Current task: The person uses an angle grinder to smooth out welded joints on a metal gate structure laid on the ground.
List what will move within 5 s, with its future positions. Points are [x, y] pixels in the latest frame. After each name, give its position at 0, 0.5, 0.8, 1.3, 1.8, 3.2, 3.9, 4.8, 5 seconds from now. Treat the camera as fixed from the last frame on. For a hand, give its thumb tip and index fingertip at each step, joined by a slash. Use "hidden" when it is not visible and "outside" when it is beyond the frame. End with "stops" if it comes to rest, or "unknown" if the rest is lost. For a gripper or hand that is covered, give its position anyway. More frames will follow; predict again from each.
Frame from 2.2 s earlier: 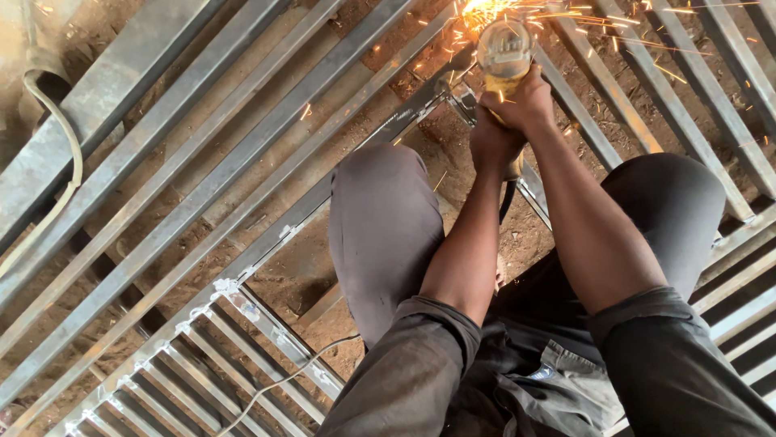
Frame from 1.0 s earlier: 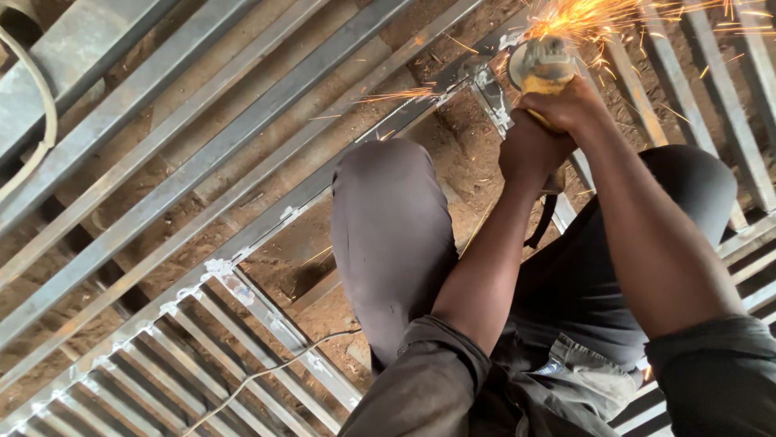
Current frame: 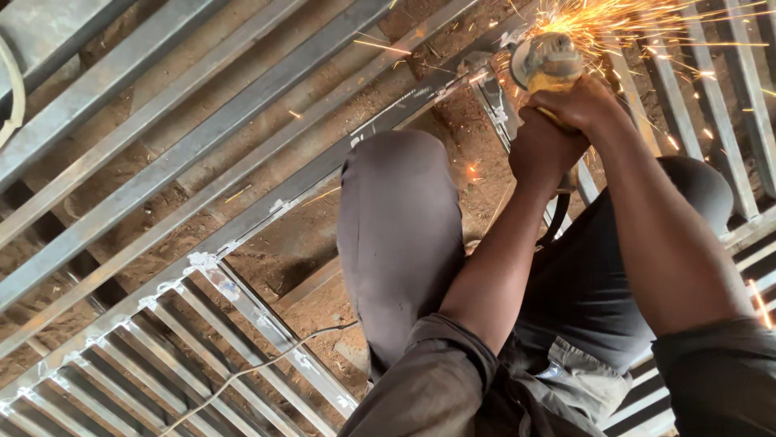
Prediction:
yellow angle grinder: [553, 92] [551, 93] [559, 91] [558, 91] [559, 89] [565, 92] [547, 80] [540, 82] [548, 79]
left hand: [592, 129]/[532, 118] [589, 132]/[531, 122] [593, 138]/[536, 120] [594, 136]/[534, 119] [597, 137]/[540, 121] [602, 137]/[542, 118] [593, 107]/[549, 102] [581, 121]/[526, 101] [585, 127]/[530, 104]
right hand: [530, 100]/[543, 82] [530, 99]/[538, 91] [537, 95]/[538, 95] [533, 96]/[536, 83] [538, 96]/[545, 90] [543, 92]/[548, 83] [526, 83]/[554, 72] [519, 90]/[545, 79] [521, 92]/[537, 78]

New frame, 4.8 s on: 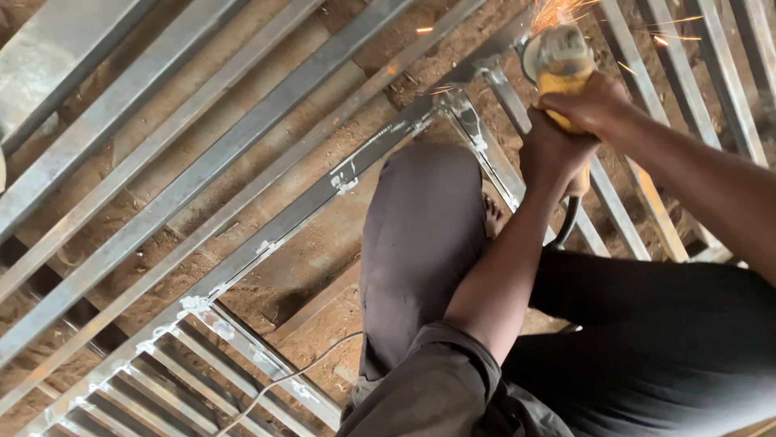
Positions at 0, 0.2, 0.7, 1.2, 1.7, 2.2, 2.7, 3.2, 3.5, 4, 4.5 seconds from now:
yellow angle grinder: [566, 92] [574, 89] [567, 88] [571, 97] [571, 99] [566, 100] stops
left hand: [609, 132]/[551, 111] [612, 138]/[555, 113] [601, 134]/[550, 108] [582, 147]/[542, 114] [583, 148]/[544, 110] [582, 148]/[544, 111] [584, 148]/[543, 111] [579, 150]/[543, 107] [586, 152]/[544, 119] stops
right hand: [543, 100]/[569, 90] [546, 101]/[562, 88] [539, 98]/[560, 81] [542, 100]/[553, 93] [542, 101]/[561, 87] [542, 102]/[557, 96] [538, 103]/[560, 92] [538, 102]/[575, 103] [538, 108]/[567, 96] [542, 100]/[580, 103] [539, 104]/[558, 91]

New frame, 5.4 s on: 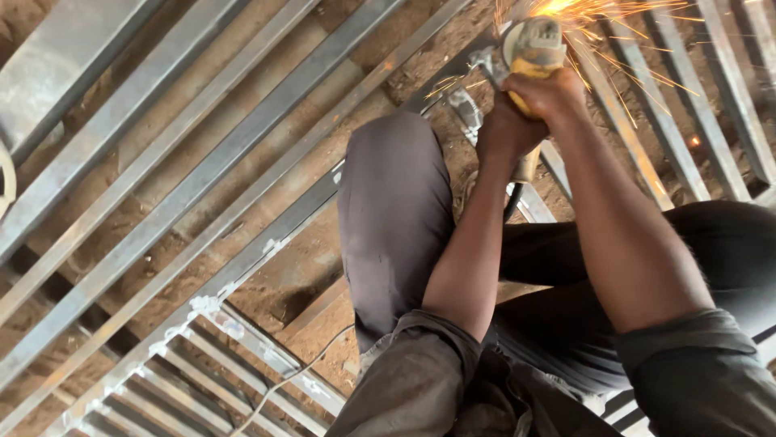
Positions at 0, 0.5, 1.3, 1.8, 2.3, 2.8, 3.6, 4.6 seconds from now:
yellow angle grinder: [532, 83] [533, 78] [536, 74] [538, 76] [536, 72] [547, 67] [540, 63] [540, 46]
left hand: [557, 124]/[509, 93] [565, 121]/[511, 94] [568, 123]/[515, 104] [564, 117]/[509, 97] [570, 122]/[523, 105] [575, 114]/[523, 89] [566, 112]/[516, 89] [582, 83]/[523, 72]
right hand: [505, 85]/[528, 74] [508, 81]/[527, 67] [512, 76]/[523, 65] [507, 75]/[518, 59] [515, 76]/[528, 63] [520, 61]/[531, 54] [517, 60]/[528, 58] [510, 60]/[532, 41]

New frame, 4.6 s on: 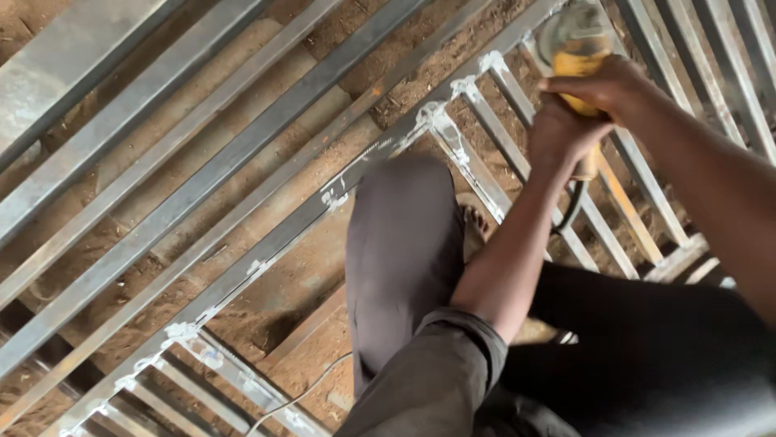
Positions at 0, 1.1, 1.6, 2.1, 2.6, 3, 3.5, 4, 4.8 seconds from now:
yellow angle grinder: [580, 78] [607, 80] [602, 75] [615, 73] [629, 68] [625, 69] [617, 80] [610, 73] [599, 84]
left hand: [621, 116]/[560, 100] [623, 137]/[578, 86] [618, 135]/[573, 85] [633, 133]/[593, 96] [636, 130]/[609, 100] [636, 125]/[605, 99] [630, 136]/[602, 111] [629, 124]/[583, 92] [631, 129]/[580, 95]
right hand: [547, 88]/[570, 73] [576, 79]/[587, 69] [576, 74]/[583, 69] [592, 70]/[599, 69] [603, 66]/[614, 65] [596, 63]/[603, 59] [595, 68]/[599, 66] [586, 63]/[593, 54] [574, 85]/[588, 68]

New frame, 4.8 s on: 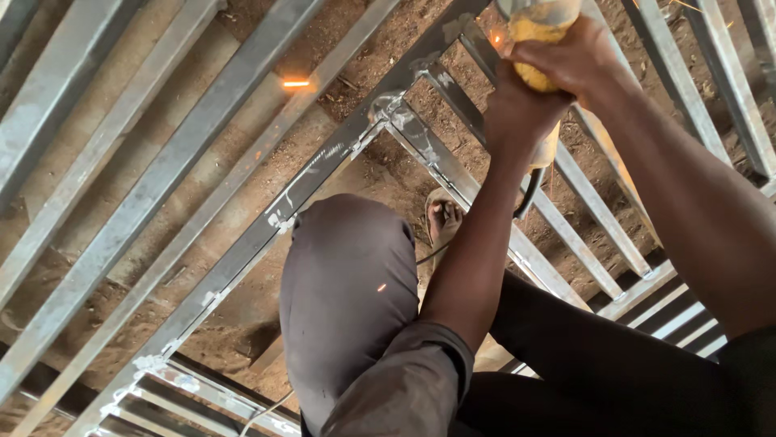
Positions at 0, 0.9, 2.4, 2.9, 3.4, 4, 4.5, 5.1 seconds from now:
yellow angle grinder: [541, 51] [544, 57] [556, 50] [565, 40] [537, 37] [569, 26] [572, 28] [578, 25]
left hand: [579, 95]/[524, 65] [574, 106]/[527, 66] [593, 104]/[555, 93] [586, 98]/[542, 66] [566, 98]/[504, 36] [589, 94]/[549, 41] [584, 99]/[551, 51] [595, 91]/[578, 66]
right hand: [515, 55]/[529, 36] [521, 57]/[539, 42] [528, 48]/[537, 33] [542, 42]/[561, 29] [517, 24]/[548, 3] [539, 21]/[559, 4] [548, 16]/[564, 16] [552, 17]/[568, 10]

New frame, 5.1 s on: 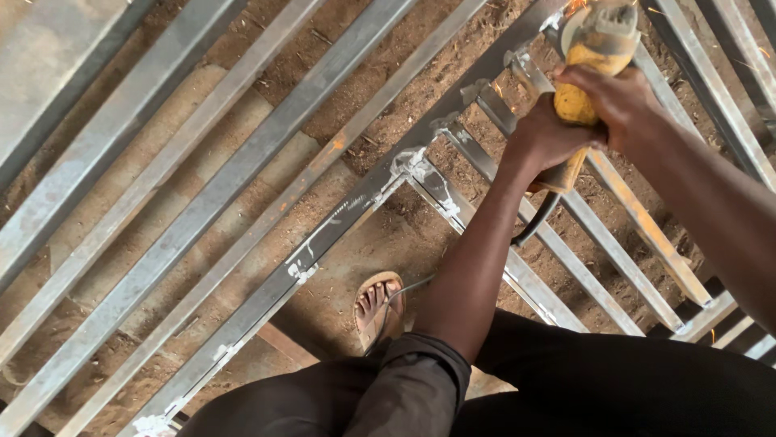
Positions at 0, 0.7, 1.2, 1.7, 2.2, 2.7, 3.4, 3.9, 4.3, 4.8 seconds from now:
yellow angle grinder: [584, 85] [596, 91] [594, 92] [588, 90] [579, 89] [584, 97] [578, 105] [568, 110] [567, 78] [548, 87]
left hand: [604, 142]/[586, 119] [612, 143]/[594, 131] [611, 142]/[596, 137] [606, 144]/[579, 130] [596, 139]/[579, 135] [599, 140]/[578, 141] [598, 153]/[578, 146] [594, 160]/[571, 137] [586, 148]/[534, 87] [570, 137]/[521, 108]
right hand: [561, 78]/[575, 72] [569, 78]/[586, 76] [577, 74]/[589, 72] [567, 73]/[573, 67] [557, 75]/[571, 78] [571, 77]/[577, 87] [557, 91]/[570, 93] [545, 99]/[561, 96] [548, 79]/[563, 79] [524, 85]/[531, 82]

